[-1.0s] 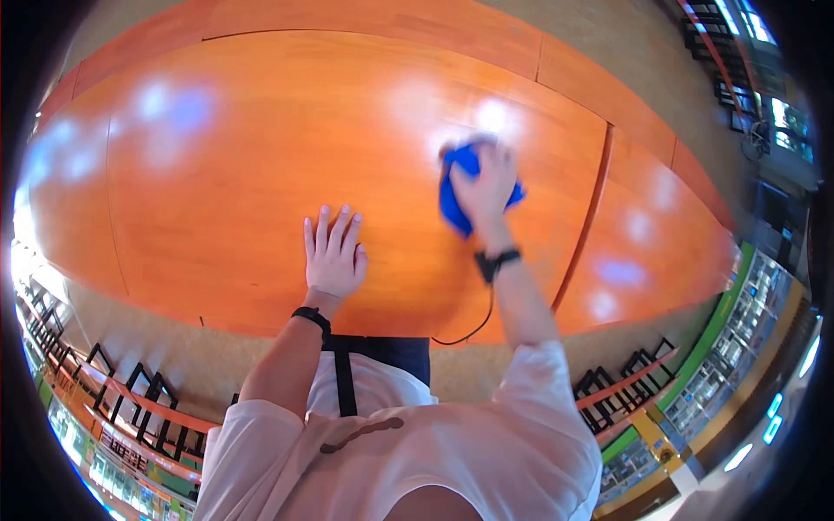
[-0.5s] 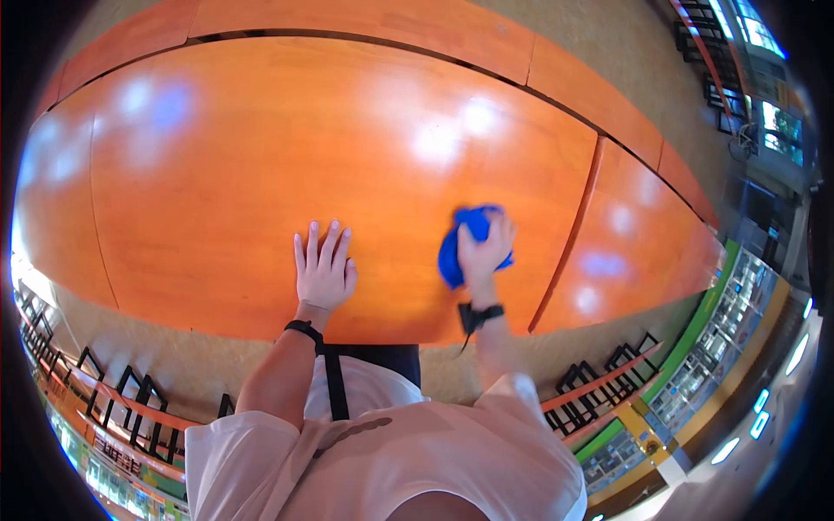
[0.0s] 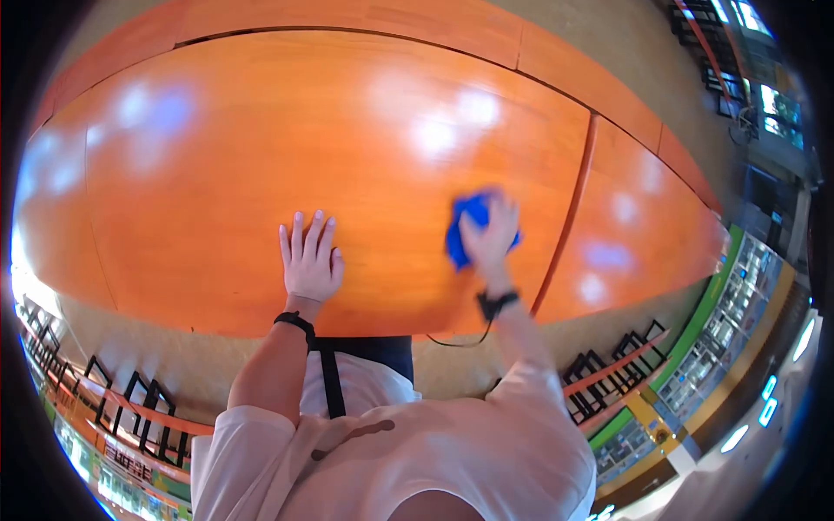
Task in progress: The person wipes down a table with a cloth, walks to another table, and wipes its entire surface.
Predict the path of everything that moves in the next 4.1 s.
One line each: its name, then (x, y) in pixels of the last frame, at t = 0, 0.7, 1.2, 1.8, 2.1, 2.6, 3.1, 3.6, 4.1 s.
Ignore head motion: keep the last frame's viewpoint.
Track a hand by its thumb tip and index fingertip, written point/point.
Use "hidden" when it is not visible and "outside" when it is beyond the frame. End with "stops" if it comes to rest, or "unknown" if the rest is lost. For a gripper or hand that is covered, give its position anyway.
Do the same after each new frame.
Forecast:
blue cleaning cloth: (480, 228) (526, 105) (485, 324) (550, 115) (521, 267) (544, 235) (566, 122) (523, 307) (568, 131)
left hand: (332, 250)/(329, 220) (331, 250)/(328, 219) (327, 250)/(326, 219) (327, 250)/(325, 220) (326, 243)/(327, 218) (456, 229)/(454, 199) stops
right hand: (465, 213)/(480, 200) (521, 75)/(534, 72) (467, 321)/(479, 311) (544, 89)/(555, 88) (505, 253)/(521, 241) (534, 212)/(550, 205) (562, 96)/(573, 92) (505, 302)/(520, 293) (565, 104)/(577, 99)

